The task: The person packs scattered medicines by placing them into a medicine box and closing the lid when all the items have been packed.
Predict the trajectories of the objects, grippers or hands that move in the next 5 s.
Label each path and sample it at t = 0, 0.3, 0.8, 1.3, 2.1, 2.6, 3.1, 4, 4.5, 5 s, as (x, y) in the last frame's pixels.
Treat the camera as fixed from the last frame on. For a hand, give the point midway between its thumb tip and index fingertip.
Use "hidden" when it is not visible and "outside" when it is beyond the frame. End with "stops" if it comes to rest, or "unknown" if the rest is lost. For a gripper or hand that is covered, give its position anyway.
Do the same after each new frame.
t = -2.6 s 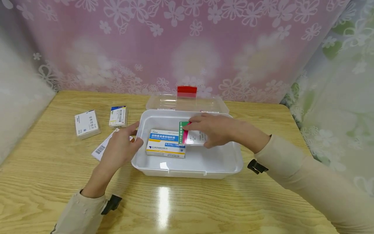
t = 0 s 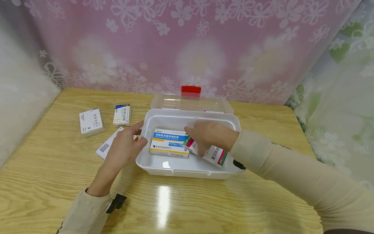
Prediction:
green, pink and white medicine carton: (206, 149) (207, 150) (210, 152) (195, 141) (171, 139) stops
right hand: (197, 144) (198, 145) (201, 144) (186, 142) (169, 142) (167, 142) (167, 143) (220, 109) (247, 111) (246, 129)

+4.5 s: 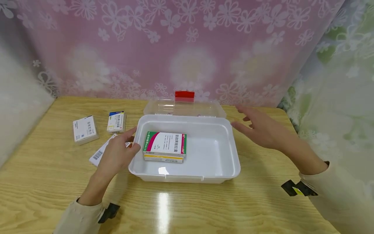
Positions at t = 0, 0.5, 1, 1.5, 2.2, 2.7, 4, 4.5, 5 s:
left hand: (141, 135) (141, 135) (141, 135) (141, 135) (141, 135) (141, 135) (125, 151) stops
right hand: (237, 114) (238, 133) (234, 140) stops

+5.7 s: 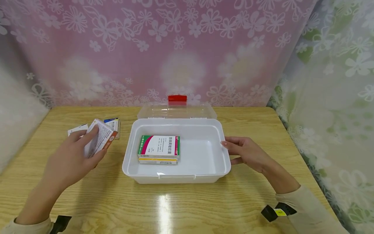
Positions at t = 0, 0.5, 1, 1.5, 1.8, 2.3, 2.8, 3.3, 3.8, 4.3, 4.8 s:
white and red medicine carton with barcode: (97, 140) (122, 131) (150, 133) (158, 137) (158, 139) stops
left hand: (107, 139) (131, 132) (160, 134) (167, 142) (168, 143) (167, 147) (166, 148) (167, 146) (142, 116) (121, 119) (122, 126)

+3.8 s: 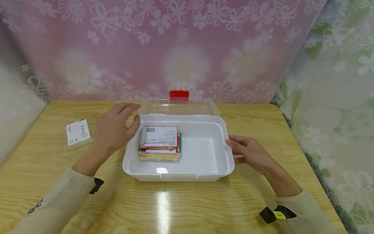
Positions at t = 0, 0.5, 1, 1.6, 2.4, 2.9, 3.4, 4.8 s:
small white carton with blue end and yellow stripe: (110, 125) (110, 125) (111, 124) (112, 125) (113, 122) (115, 110) (125, 104) (158, 164)
left hand: (144, 112) (121, 115) (122, 122) (122, 121) (122, 121) (124, 108) (135, 101) (167, 166)

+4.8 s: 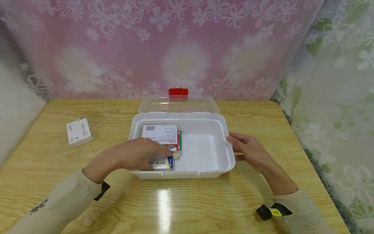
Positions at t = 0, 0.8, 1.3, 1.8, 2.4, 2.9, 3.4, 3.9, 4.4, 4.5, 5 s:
left hand: (168, 163) (167, 163) (160, 169) (161, 168) (153, 134) (98, 114) (86, 120) (92, 122) stops

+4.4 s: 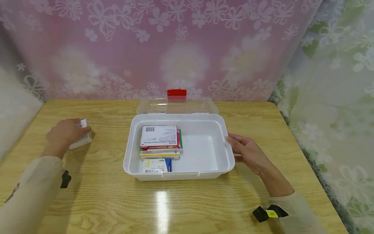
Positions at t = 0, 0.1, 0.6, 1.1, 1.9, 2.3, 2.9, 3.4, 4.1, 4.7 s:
white medicine carton with dark lettering: (78, 133) (78, 133) (78, 134) (80, 132) (118, 114) (143, 129) (156, 155) (153, 163) stops
left hand: (91, 123) (91, 124) (91, 124) (93, 121) (130, 111) (156, 133) (169, 162) (165, 163) stops

